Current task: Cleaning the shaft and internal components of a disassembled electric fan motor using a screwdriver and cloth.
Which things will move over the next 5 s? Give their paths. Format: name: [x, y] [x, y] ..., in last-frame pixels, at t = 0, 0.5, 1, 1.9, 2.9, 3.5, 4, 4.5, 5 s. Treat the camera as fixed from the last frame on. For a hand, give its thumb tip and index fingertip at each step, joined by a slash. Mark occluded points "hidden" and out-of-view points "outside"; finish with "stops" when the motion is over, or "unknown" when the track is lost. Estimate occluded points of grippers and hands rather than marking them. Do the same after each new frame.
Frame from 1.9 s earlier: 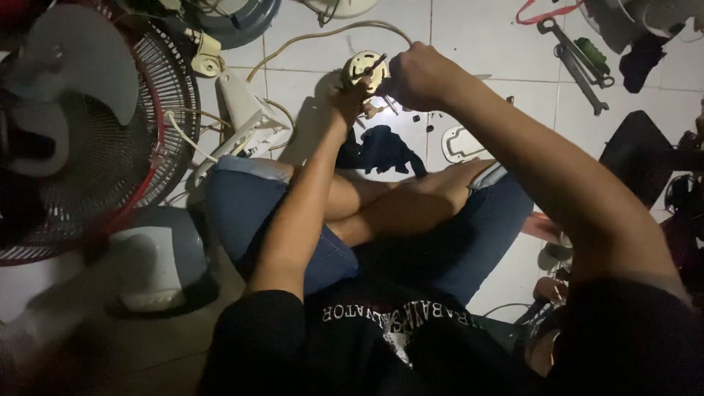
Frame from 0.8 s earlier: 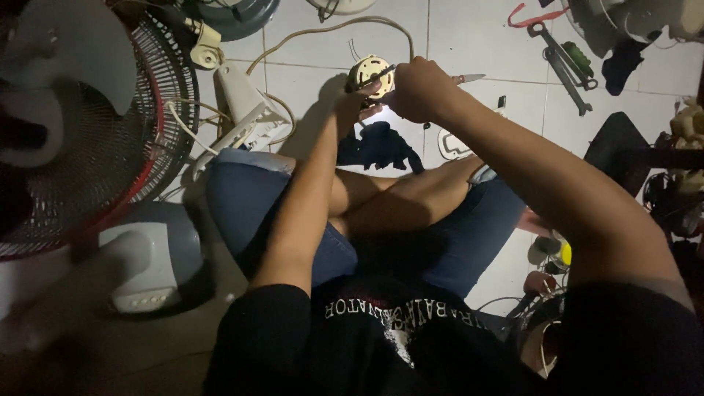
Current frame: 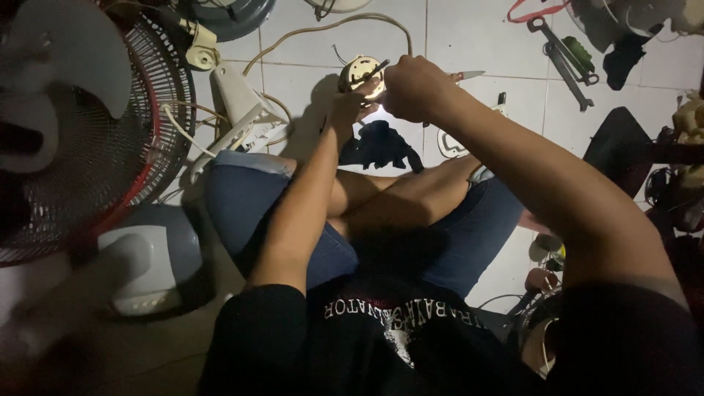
left hand: [373, 83]/[369, 83] [372, 86]/[374, 84] [368, 115]/[373, 86] [370, 83]/[366, 78] [372, 109]/[373, 83] [370, 83]/[365, 84] stops
right hand: [392, 97]/[401, 96] [396, 96]/[400, 97] [399, 105]/[406, 106] [406, 86]/[385, 80] [379, 88]/[392, 82] [379, 92]/[386, 80] [383, 91]/[391, 77] [384, 98]/[391, 77] [390, 102]/[385, 68]

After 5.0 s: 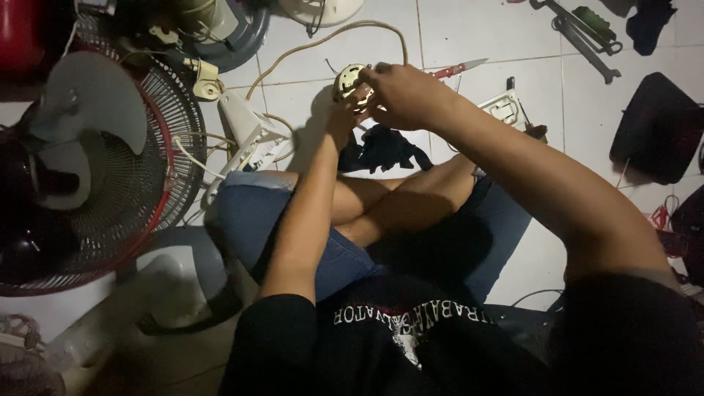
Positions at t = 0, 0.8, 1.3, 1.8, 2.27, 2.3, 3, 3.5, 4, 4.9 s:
left hand: [363, 91]/[360, 84] [363, 94]/[365, 91] [369, 106]/[369, 95] [365, 95]/[366, 91] [363, 94]/[362, 90] [363, 94]/[361, 89] [363, 90]/[362, 89] [361, 96]/[362, 97] [371, 115]/[368, 96] [362, 92]/[363, 98]
right hand: [376, 108]/[366, 76] [383, 98]/[361, 91] [387, 97]/[370, 86] [376, 97]/[375, 83] [380, 99]/[366, 88] [379, 100]/[365, 85] [367, 99]/[374, 82] [387, 101]/[357, 89] [380, 100]/[367, 95] [376, 107]/[374, 96]

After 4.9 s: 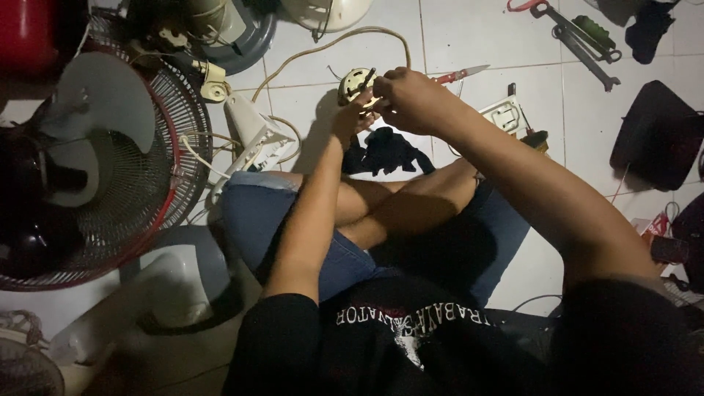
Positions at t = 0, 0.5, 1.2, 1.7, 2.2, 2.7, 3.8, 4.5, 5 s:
red-handled screwdriver: hidden hidden [415, 95] [453, 81] [460, 69] [468, 65] [464, 69] [446, 74] [442, 80]
left hand: [369, 94]/[370, 100] [368, 93]/[367, 104] [371, 90]/[362, 103] [376, 92]/[361, 99] [367, 95]/[356, 95] [344, 112]/[348, 118] [307, 88]/[310, 84] [383, 121]/[385, 125] [379, 120]/[388, 125]
right hand: [385, 110]/[382, 98] [380, 99]/[381, 88] [416, 97]/[417, 93] [475, 91]/[458, 85] [481, 82]/[465, 69] [490, 78]/[474, 67] [482, 83]/[465, 67] [466, 75]/[463, 68] [459, 82]/[456, 74]

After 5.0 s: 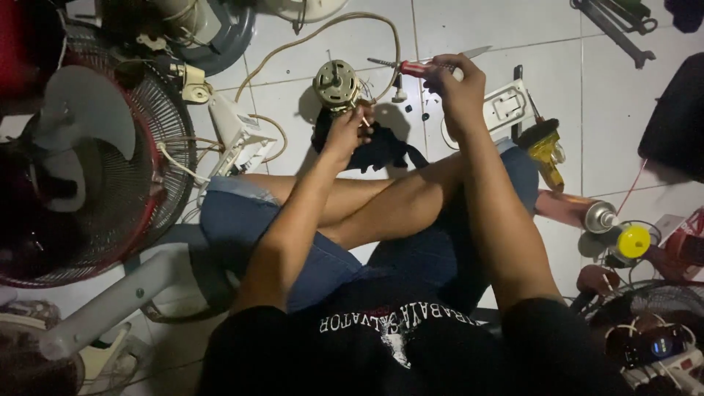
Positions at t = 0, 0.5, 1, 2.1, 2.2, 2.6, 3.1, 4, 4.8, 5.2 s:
red-handled screwdriver: [416, 69] [394, 96] [388, 100] [354, 100] [351, 99] [346, 95] hidden hidden [347, 95] [347, 94]
left hand: [360, 110]/[371, 114] [344, 117]/[341, 111] [343, 107]/[326, 99] [344, 105]/[328, 90] [307, 98]/[338, 94] [349, 90]/[332, 73] [317, 79]/[334, 72] [349, 97]/[339, 74] [356, 91]/[342, 67] [359, 84]/[352, 72]
right hand: [434, 72]/[431, 62] [405, 98]/[405, 89] [401, 107]/[399, 96] [358, 102]/[368, 94] [354, 99]/[364, 94] [350, 95]/[366, 98] [346, 98]/[371, 96] [356, 105]/[358, 104] [348, 99]/[359, 99] [347, 103]/[354, 97]

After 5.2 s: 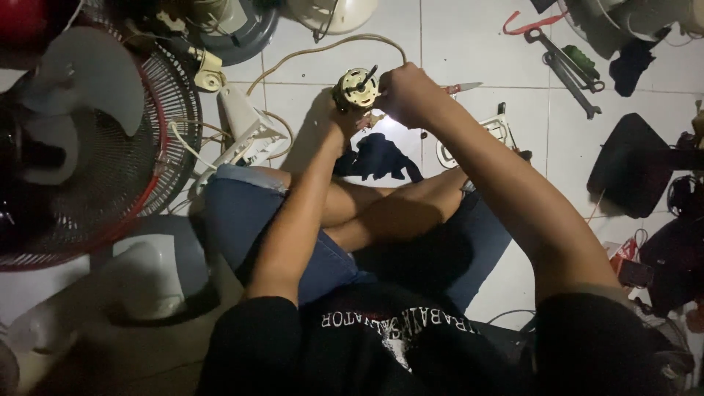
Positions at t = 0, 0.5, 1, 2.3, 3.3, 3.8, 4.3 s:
left hand: [368, 98]/[360, 87] [354, 111]/[339, 91] [339, 131]/[327, 139] [363, 103]/[371, 105] [367, 120]/[369, 109] [365, 116]/[367, 107] [364, 107]/[366, 99]

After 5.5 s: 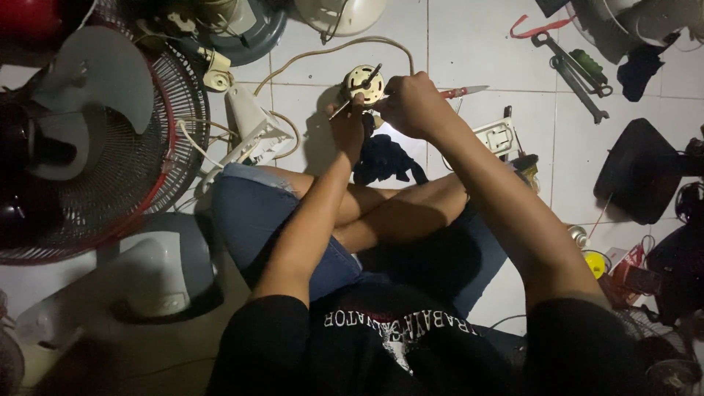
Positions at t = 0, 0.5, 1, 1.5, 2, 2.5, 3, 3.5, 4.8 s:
cream round fan motor: [363, 86] [365, 87] [363, 84] [360, 96] [364, 98] [369, 99] stops
left hand: [358, 99]/[348, 104] [362, 101]/[367, 109] [359, 94]/[362, 91] [364, 93]/[349, 100] [364, 99]/[351, 106] [373, 101]/[354, 106] [365, 101]/[347, 104] [368, 102]/[351, 105] [366, 117]/[358, 116]
right hand: [382, 103]/[392, 101] [387, 105]/[397, 104] [380, 100]/[392, 103] [381, 117]/[387, 116] [384, 119]/[390, 118] [387, 113]/[396, 116] [397, 123]/[400, 123] [389, 112]/[401, 108] [393, 128]/[374, 103]

